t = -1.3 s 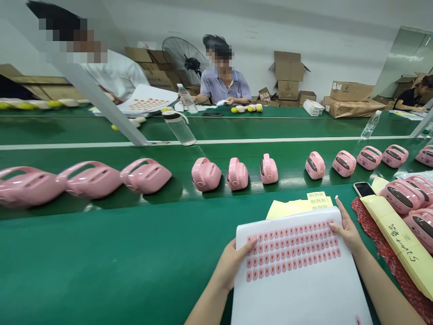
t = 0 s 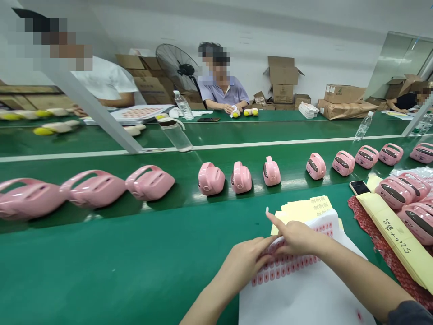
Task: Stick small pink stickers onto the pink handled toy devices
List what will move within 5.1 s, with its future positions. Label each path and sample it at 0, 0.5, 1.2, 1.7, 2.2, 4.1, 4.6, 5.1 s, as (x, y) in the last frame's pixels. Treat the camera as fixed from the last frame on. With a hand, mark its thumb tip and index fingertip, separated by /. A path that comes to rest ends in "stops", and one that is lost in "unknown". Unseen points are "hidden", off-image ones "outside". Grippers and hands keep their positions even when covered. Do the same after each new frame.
white sheet of pink stickers: (301, 278) (292, 283) (290, 281) (292, 282) (290, 287) hidden (276, 278) hidden
left hand: (268, 258)/(280, 244) (262, 258)/(275, 238) (293, 255)/(295, 226) (290, 241)/(291, 238) (287, 241)/(289, 243) unknown
right hand: (276, 256)/(266, 212) (306, 240)/(296, 209) (314, 235)/(326, 204) (311, 236)/(325, 203) (306, 237)/(297, 212) (318, 256)/(311, 228) (309, 206)/(315, 186) (282, 172)/(295, 159)

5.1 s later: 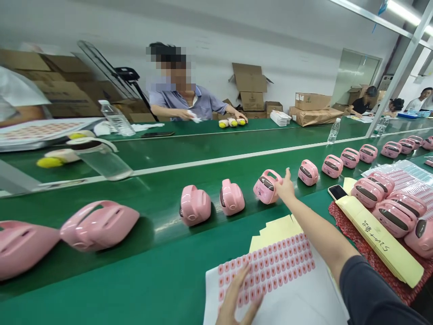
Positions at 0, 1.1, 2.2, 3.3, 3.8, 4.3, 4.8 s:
pink toy device with handle: (268, 188) (249, 283) (240, 288) (229, 287) (212, 286) (213, 291) (210, 292)
right hand: (277, 183)/(287, 168) (323, 251)/(321, 255) (313, 247)/(316, 250) (238, 285)/(244, 290) (300, 252)/(286, 237) (233, 285)/(255, 251) (220, 289)/(247, 257)

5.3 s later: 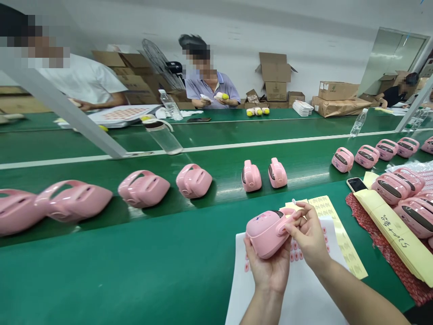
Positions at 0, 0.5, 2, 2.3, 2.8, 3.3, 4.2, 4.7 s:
pink toy device with handle: (268, 233) (265, 234) (248, 255) (267, 265) (265, 270) (261, 274) (292, 248) (312, 167)
left hand: (251, 234)/(266, 215) (247, 235)/(263, 216) (241, 273)/(231, 234) (266, 294)/(256, 242) (258, 302)/(255, 246) (261, 306)/(257, 254) (256, 291)/(257, 252) unknown
right hand: (285, 224)/(295, 205) (281, 226)/(291, 205) (304, 224)/(307, 202) (271, 253)/(273, 211) (273, 259)/(261, 219) (276, 281)/(258, 255) (293, 226)/(300, 201) (313, 161)/(326, 147)

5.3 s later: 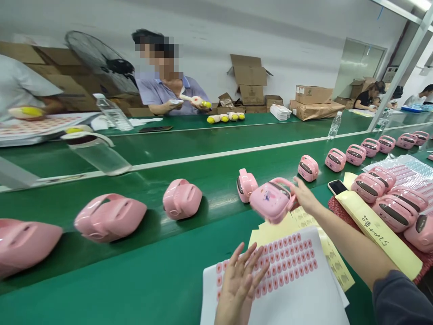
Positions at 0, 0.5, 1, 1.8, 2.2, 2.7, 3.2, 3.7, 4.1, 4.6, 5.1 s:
pink toy device with handle: (273, 200) (229, 286) (236, 286) (228, 291) (222, 294) (218, 290) (226, 274) (221, 277) (216, 279) (206, 282) (205, 294)
left hand: (245, 271)/(243, 246) (196, 303)/(221, 257) (191, 287)/(218, 255) (185, 287)/(214, 254) (182, 289)/(208, 257) (187, 285)/(205, 256) (199, 272)/(205, 243) (190, 278)/(199, 247) (184, 280)/(194, 249) (168, 283)/(184, 257) (150, 307)/(177, 270)
right hand: (292, 188)/(293, 177) (308, 198)/(309, 195) (305, 205)/(306, 202) (301, 203)/(303, 199) (300, 206)/(302, 202) (294, 206)/(297, 211) (223, 284)/(242, 275) (222, 284)/(236, 278) (222, 280)/(229, 282) (214, 306)/outside (279, 263)/(265, 250)

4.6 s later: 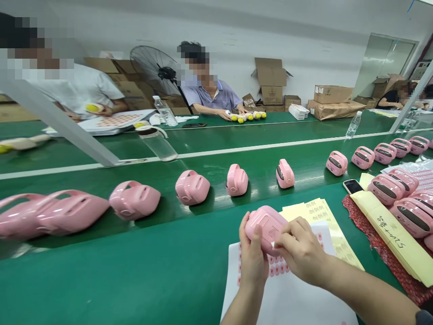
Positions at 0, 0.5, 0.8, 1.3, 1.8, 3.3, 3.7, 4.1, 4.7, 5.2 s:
pink toy device with handle: (267, 229) (259, 244) (251, 242) (255, 239) (254, 240) (260, 281) (256, 286) (251, 289) (247, 265) (289, 153)
left hand: (253, 220)/(250, 212) (231, 241)/(240, 224) (233, 238)/(244, 223) (234, 239)/(251, 219) (237, 241)/(252, 222) (260, 315)/(242, 264) (257, 323)/(237, 269) outside/(233, 275) (208, 308)/(207, 263) (218, 269)/(228, 254)
right hand: (283, 237)/(279, 248) (312, 232)/(302, 220) (303, 227)/(303, 221) (268, 228)/(281, 219) (273, 236)/(266, 230) (255, 271)/(248, 227) (257, 272)/(242, 232) (261, 276)/(240, 242) (261, 224)/(263, 204) (301, 144)/(312, 129)

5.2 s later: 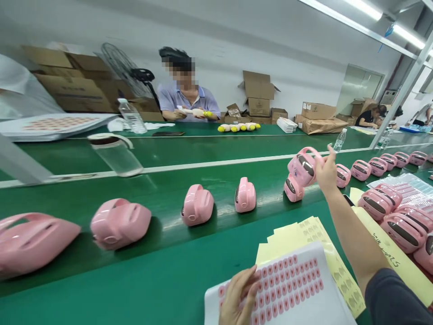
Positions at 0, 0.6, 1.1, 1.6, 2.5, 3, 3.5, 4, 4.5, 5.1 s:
pink toy device with handle: (304, 167) (317, 182) stops
pink toy device with handle: (293, 189) (294, 186) (265, 255) (209, 316) (229, 296) (222, 295) (225, 296) (215, 301) (204, 306) (190, 318)
right hand: (317, 159)/(325, 146) (298, 177)/(302, 166) (288, 223)/(293, 202) (308, 219)/(310, 222) (299, 219)/(300, 217) (292, 223)/(292, 226) (296, 217)/(298, 219) (300, 220)/(301, 222) (303, 223)/(300, 226) (290, 227)/(292, 224)

